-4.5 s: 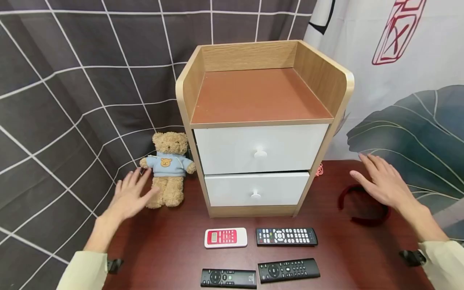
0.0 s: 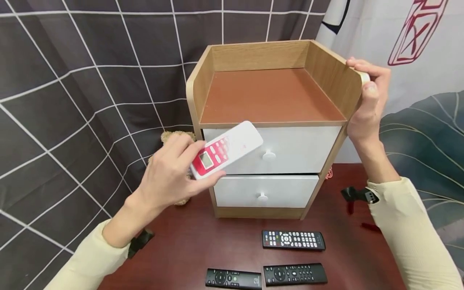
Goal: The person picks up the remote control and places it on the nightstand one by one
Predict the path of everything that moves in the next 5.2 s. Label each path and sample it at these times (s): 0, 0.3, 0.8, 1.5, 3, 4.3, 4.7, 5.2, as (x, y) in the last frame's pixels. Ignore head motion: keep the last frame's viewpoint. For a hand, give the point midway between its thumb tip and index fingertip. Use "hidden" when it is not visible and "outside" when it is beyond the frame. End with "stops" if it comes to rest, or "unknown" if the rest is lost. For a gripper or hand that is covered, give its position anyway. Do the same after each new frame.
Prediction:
white and red remote control: (226, 150) (225, 125) (227, 114) (234, 115) (235, 103) stops
left hand: (215, 160) (214, 140) (221, 126) (225, 129) (247, 143) (280, 240) (279, 242) (279, 245)

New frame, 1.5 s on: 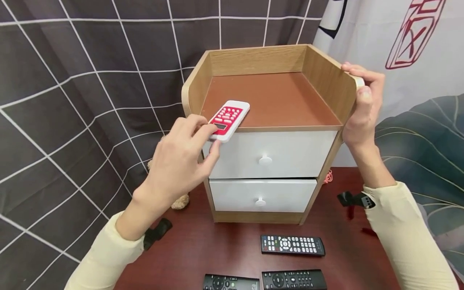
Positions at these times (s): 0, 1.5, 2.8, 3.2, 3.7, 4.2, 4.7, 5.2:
white and red remote control: (228, 120) (230, 108) stops
black remote with white buttons: (292, 245) (292, 245) (292, 245) (292, 245) (294, 245) (294, 246) (290, 245) (282, 240)
left hand: (219, 134) (241, 148) (278, 245) (277, 247) (278, 250) (277, 250) (273, 249) (263, 246)

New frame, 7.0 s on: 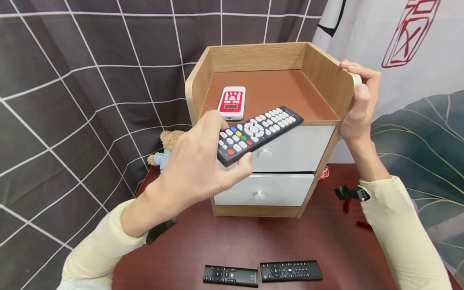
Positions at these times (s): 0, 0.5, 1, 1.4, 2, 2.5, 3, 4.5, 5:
black remote with white buttons: (260, 133) (258, 113) (270, 113) (270, 112) (271, 106) (271, 99) stops
left hand: (239, 146) (252, 117) (277, 126) (274, 133) (275, 128) (277, 117) (275, 116) (290, 252) (263, 275)

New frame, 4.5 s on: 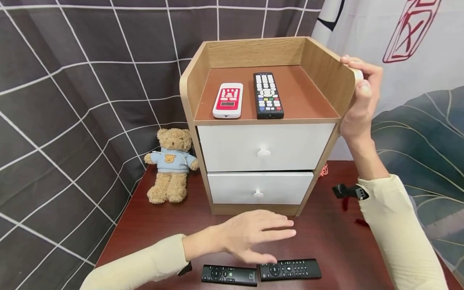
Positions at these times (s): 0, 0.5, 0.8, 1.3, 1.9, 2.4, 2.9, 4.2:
short black remote control: (229, 275) (229, 275) (229, 275) (229, 275) (230, 272) (232, 261) (245, 228) (308, 103)
left hand: (288, 252) (261, 274) (239, 277) (223, 278) (219, 275) (221, 270) (234, 237) (307, 128)

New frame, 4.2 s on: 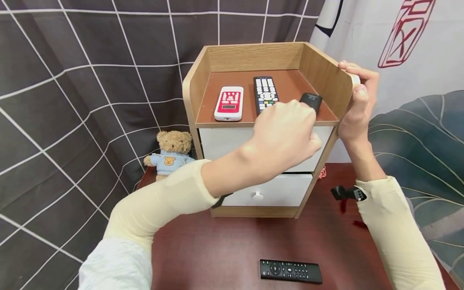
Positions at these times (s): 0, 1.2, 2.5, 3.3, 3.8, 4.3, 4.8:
short black remote control: (308, 106) (299, 103) stops
long black remote with dark buttons: (291, 271) (291, 271) (291, 271) (292, 271) (293, 267) (291, 254) (288, 209)
left hand: (306, 130) (309, 118) (282, 255) (275, 277) (277, 274) (276, 263) (270, 227)

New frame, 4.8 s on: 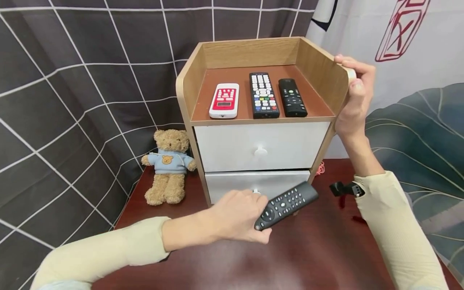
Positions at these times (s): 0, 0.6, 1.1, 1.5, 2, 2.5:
long black remote with dark buttons: (286, 205) (306, 130) (310, 113) (312, 105) (313, 98) hidden
left hand: (268, 224) (286, 157) (299, 134) (324, 124) (346, 118) unknown

